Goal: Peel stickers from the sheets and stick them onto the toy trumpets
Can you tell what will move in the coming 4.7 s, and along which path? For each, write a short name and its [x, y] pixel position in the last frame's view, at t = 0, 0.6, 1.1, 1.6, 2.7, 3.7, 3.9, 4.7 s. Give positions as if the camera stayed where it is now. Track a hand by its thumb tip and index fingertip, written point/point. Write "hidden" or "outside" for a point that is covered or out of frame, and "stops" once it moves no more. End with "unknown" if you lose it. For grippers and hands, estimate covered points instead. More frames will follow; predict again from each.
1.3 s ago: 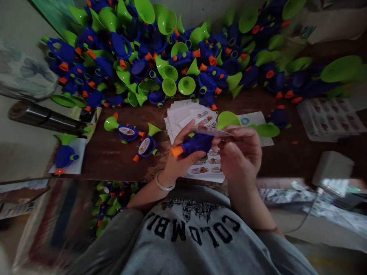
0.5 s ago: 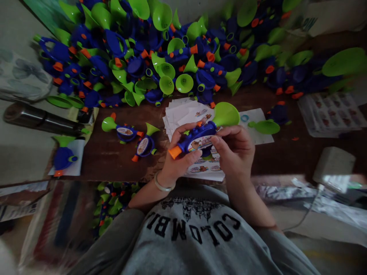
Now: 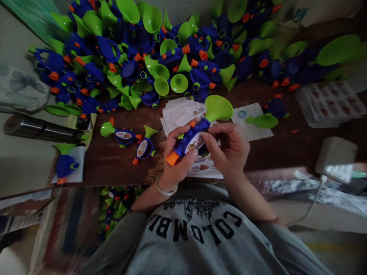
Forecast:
blue toy trumpet with green bell: [196, 135] [152, 133] [131, 136] [131, 140] stops
blue toy trumpet with green bell: [199, 76] [199, 76] [199, 76] [199, 76] [199, 76] [199, 76] [199, 76] [195, 96]
white sticker sheet: [190, 116] [190, 116] [196, 123] [193, 127] [186, 119] [187, 121] [189, 121] [184, 120]
oval cartoon sticker: [196, 143] [158, 133] [142, 138] [128, 142] stops
oval cartoon sticker: hidden hidden hidden hidden hidden [183, 157] [196, 143] [259, 77]
left hand: [198, 154]/[188, 130] [161, 144]/[151, 129] [156, 142]/[143, 129] [192, 139]/[191, 130] [183, 138]/[177, 125] [179, 122]/[180, 118] [183, 121]/[177, 114] [184, 122]/[185, 113]
right hand: [203, 135]/[207, 133] [209, 117]/[225, 96] [207, 123]/[214, 109] [213, 123]/[220, 111] [203, 137]/[201, 138] [194, 170]/[190, 174] [202, 137]/[203, 124] [199, 112]/[200, 88]

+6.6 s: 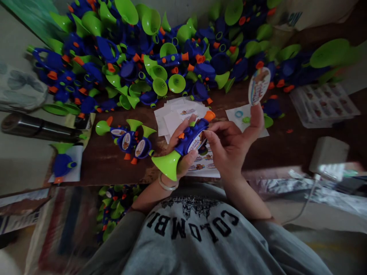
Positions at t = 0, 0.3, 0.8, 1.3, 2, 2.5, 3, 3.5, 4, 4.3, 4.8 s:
blue toy trumpet with green bell: [189, 140] [189, 141] [194, 132] [188, 132] [190, 134] [191, 133] [189, 134] [119, 131] [117, 136] stops
white sticker sheet: [181, 120] [181, 120] [181, 120] [181, 120] [181, 120] [181, 120] [181, 120] [181, 120] [181, 123] [181, 121] [196, 125]
oval cartoon sticker: hidden [276, 75] [250, 97] [199, 147] [193, 142] [193, 141] [192, 142] [146, 140] [115, 138] stops
left hand: [197, 156]/[185, 122] [194, 149]/[186, 120] [204, 155]/[188, 125] [187, 148]/[175, 124] [189, 154]/[180, 126] [190, 152]/[183, 128] [190, 153]/[182, 131] [138, 139]/[124, 125] [167, 135]/[162, 123] [183, 113]/[183, 100] [198, 125]/[201, 113]

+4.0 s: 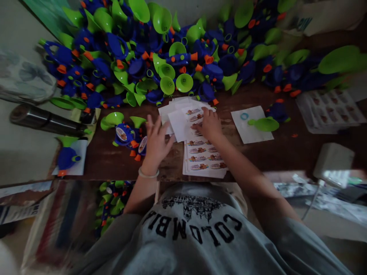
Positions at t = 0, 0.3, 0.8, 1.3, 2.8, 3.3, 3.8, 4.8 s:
blue toy trumpet with green bell: [215, 73] [215, 73] [215, 73] [215, 73] [215, 73] [230, 90] [223, 102] [202, 139]
white sticker sheet: [188, 122] [193, 119] [218, 121] [222, 122] [198, 124] [200, 113] [195, 115] [195, 115]
oval cartoon sticker: hidden hidden hidden hidden [235, 77] [268, 50] [230, 96] [209, 145]
oval cartoon sticker: hidden hidden hidden hidden [263, 60] [276, 58] [296, 54] [257, 94]
left hand: [173, 134]/[168, 121] [191, 112]/[191, 99] [207, 124]/[210, 113] [209, 127]/[213, 118] [203, 105]/[207, 99] [192, 114]/[191, 108] unknown
right hand: [194, 124]/[201, 108] [201, 123]/[208, 107] [207, 132]/[208, 125] [212, 142]/[207, 143] [224, 107]/[251, 78] [257, 69]/[305, 27] [233, 117]/[291, 75] [215, 141]/[264, 108]

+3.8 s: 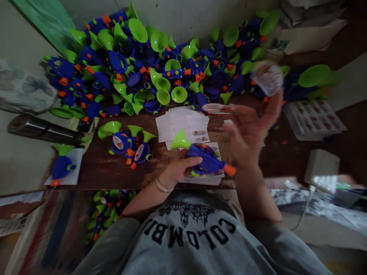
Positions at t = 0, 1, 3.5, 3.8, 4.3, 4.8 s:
blue toy trumpet with green bell: [215, 112] [194, 148] [193, 147] [193, 150] [195, 148] [196, 148]
oval cartoon sticker: [217, 108] [199, 153] hidden hidden hidden hidden
oval cartoon sticker: [268, 77] [236, 113] [213, 131] [206, 143] [196, 154] [196, 154]
right hand: [221, 128]/[266, 93] [205, 150]/[245, 121] [189, 169]/[204, 164] [216, 161]/[221, 144] [204, 147]/[210, 144] [204, 148]/[210, 145]

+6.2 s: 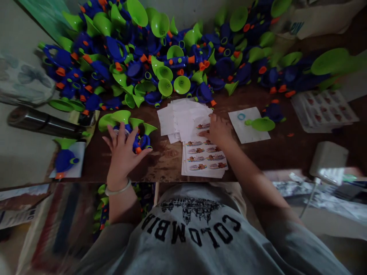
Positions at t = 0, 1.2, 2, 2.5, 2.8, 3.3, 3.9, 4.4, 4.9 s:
blue toy trumpet with green bell: [204, 93] [204, 93] [204, 93] [204, 93] [204, 93] [204, 93] [214, 87] [201, 138] [203, 139]
white sticker sheet: [194, 125] [204, 131] [199, 132] [203, 128] [204, 126] [193, 119] [187, 115] [191, 113] [191, 113]
oval cartoon sticker: [203, 134] hidden [212, 147] [215, 146] [221, 122] [229, 93] [236, 70] [231, 104] [215, 144]
oval cartoon sticker: [203, 126] hidden [221, 122] [224, 123] [228, 123] [237, 86] [244, 59] [284, 80] [260, 102]
left hand: [152, 149]/[140, 128] [202, 121]/[200, 113] [191, 115]/[188, 109] [195, 116]/[194, 111] [192, 116]/[195, 112] [193, 103]/[196, 100] [203, 124]/[199, 112] [203, 134]/[200, 120] [207, 152]/[194, 123]
right hand: [200, 133]/[208, 117] [223, 142]/[209, 143] [215, 149]/[233, 131] [220, 147]/[238, 130] [222, 142]/[232, 129] unknown

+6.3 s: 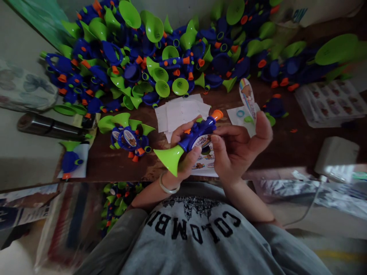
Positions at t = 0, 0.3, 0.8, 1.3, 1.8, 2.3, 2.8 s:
blue toy trumpet with green bell: [193, 137] [194, 137] [194, 138] [225, 121] [197, 141] [194, 141] [193, 139]
oval cartoon sticker: [201, 143] [201, 142] [201, 141] [218, 128] hidden hidden hidden
oval cartoon sticker: [248, 99] [249, 92] [301, 77] [321, 82] [203, 145] [198, 148] [196, 147]
left hand: [198, 151]/[186, 123] [199, 152]/[190, 126] [199, 154]/[189, 128] [206, 154]/[197, 127] [198, 159]/[190, 125] [199, 163]/[190, 130] [194, 157]/[189, 132]
right hand: [212, 137]/[259, 113] [211, 131]/[256, 103] [219, 127]/[279, 102] [223, 133]/[289, 107] [213, 140]/[217, 136] [206, 142]/[209, 139] [205, 141]/[206, 138]

